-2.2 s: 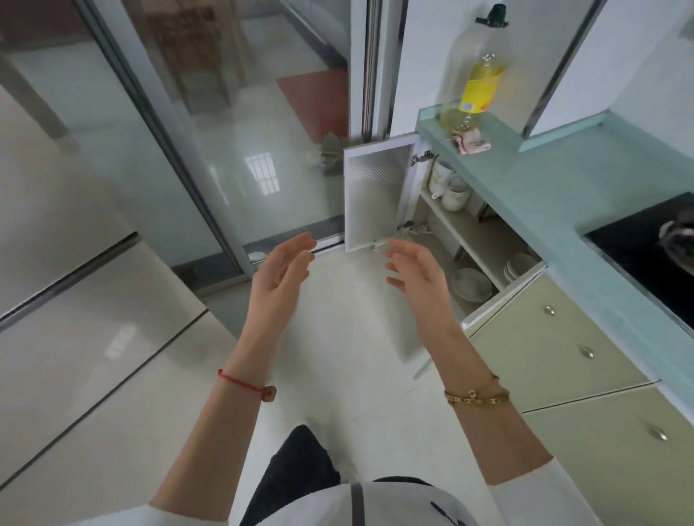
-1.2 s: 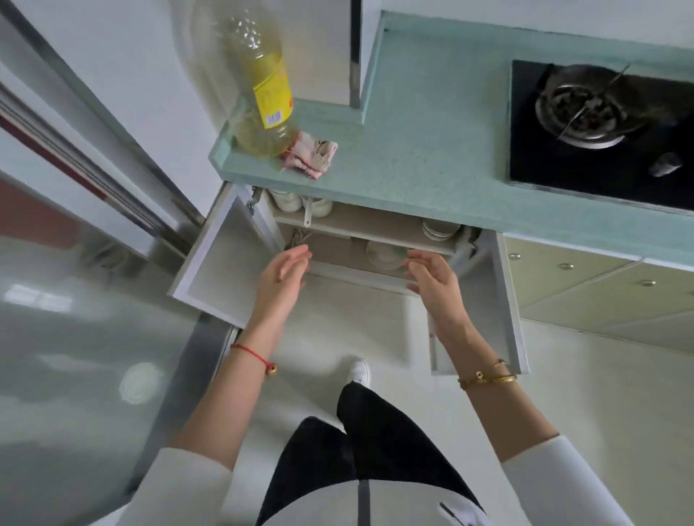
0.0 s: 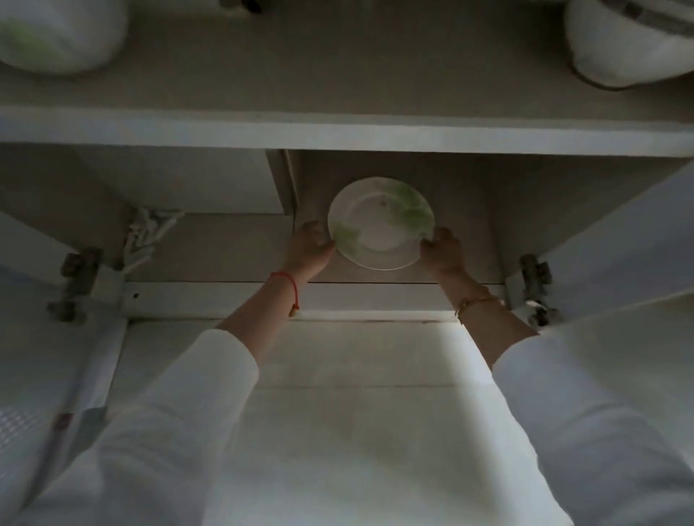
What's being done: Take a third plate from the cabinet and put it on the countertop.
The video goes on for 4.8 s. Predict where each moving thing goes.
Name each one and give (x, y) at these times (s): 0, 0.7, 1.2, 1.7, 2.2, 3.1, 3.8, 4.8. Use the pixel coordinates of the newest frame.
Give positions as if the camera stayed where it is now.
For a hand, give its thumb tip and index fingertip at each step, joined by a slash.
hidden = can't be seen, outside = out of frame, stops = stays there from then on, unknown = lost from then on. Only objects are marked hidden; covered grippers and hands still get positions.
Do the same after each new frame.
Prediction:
white plate with green leaf pattern: (381, 222) (377, 229) (379, 258) hidden hidden hidden hidden hidden
left hand: (337, 240)/(323, 231) (331, 251)/(333, 235) (299, 305)/(296, 265) unknown
right hand: (424, 240)/(434, 235) (419, 247)/(417, 244) (450, 292)/(454, 260) unknown

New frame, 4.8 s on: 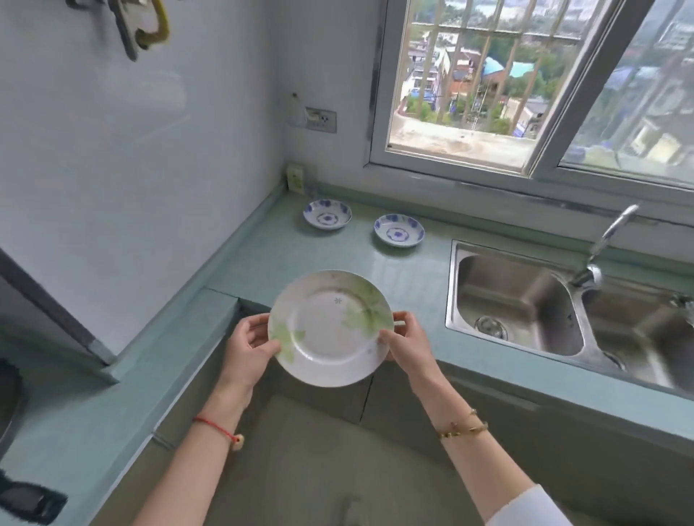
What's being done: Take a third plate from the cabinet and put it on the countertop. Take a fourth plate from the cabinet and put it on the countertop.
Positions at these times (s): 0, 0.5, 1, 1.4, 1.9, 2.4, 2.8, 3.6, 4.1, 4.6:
white plate with green leaf pattern: (331, 328) (306, 252) (298, 255) (297, 256) (299, 256) (299, 256) (299, 256) hidden hidden hidden
left hand: (280, 346)/(273, 319) (273, 267)/(265, 252) (269, 264)/(266, 252) (269, 264)/(268, 252) (268, 253)/(259, 248) (256, 255)/(249, 250) (240, 357)/(222, 353) unknown
right hand: (382, 333)/(383, 319) (342, 255)/(342, 249) (326, 259)/(329, 257) (328, 260)/(327, 258) (330, 256)/(334, 255) (319, 234)/(316, 234) (293, 296)/(287, 296) unknown

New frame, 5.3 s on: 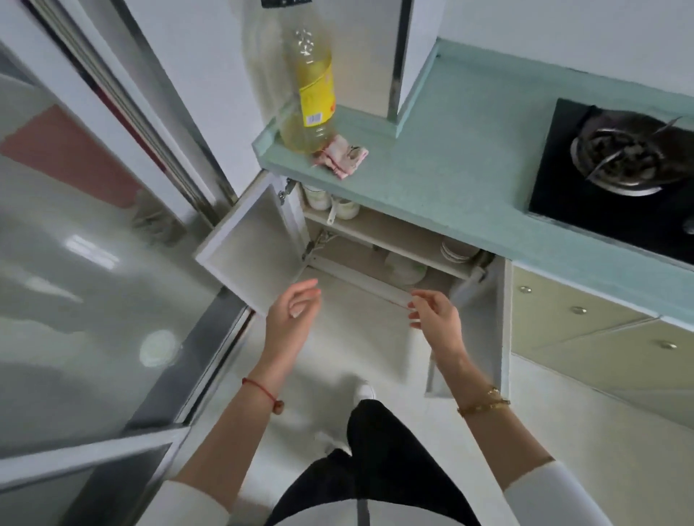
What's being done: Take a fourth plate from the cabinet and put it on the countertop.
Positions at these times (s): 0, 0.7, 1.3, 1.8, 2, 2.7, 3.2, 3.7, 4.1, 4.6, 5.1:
white plate with green leaf pattern: (406, 267) (406, 267) (406, 267) (403, 268) (400, 270) (388, 292) (423, 269) (608, 352) outside outside outside
left hand: (321, 297)/(320, 284) (361, 264)/(362, 257) (381, 269)/(376, 260) (388, 269)/(388, 261) (383, 273)/(389, 264) (363, 295)/(368, 276) (380, 267)/(392, 235) (531, 303)/(585, 261) outside outside outside
right hand: (419, 299)/(414, 295) (408, 283)/(407, 282) (417, 283)/(418, 285) (416, 277)/(424, 274) (414, 280)/(422, 276) (403, 310)/(415, 306) (447, 302)/(469, 295) (619, 426)/(681, 443) outside outside unknown

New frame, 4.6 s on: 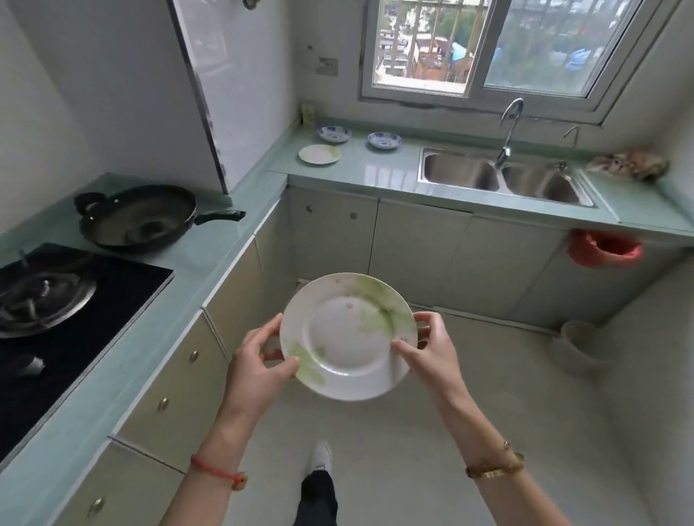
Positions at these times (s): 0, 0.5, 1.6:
white plate with green leaf pattern: (348, 336) (354, 189) (378, 143)
left hand: (294, 362)/(282, 313) (321, 208)/(318, 180) (362, 154)/(357, 145)
right hand: (395, 342)/(407, 319) (384, 207)/(393, 195) (397, 155)/(399, 152)

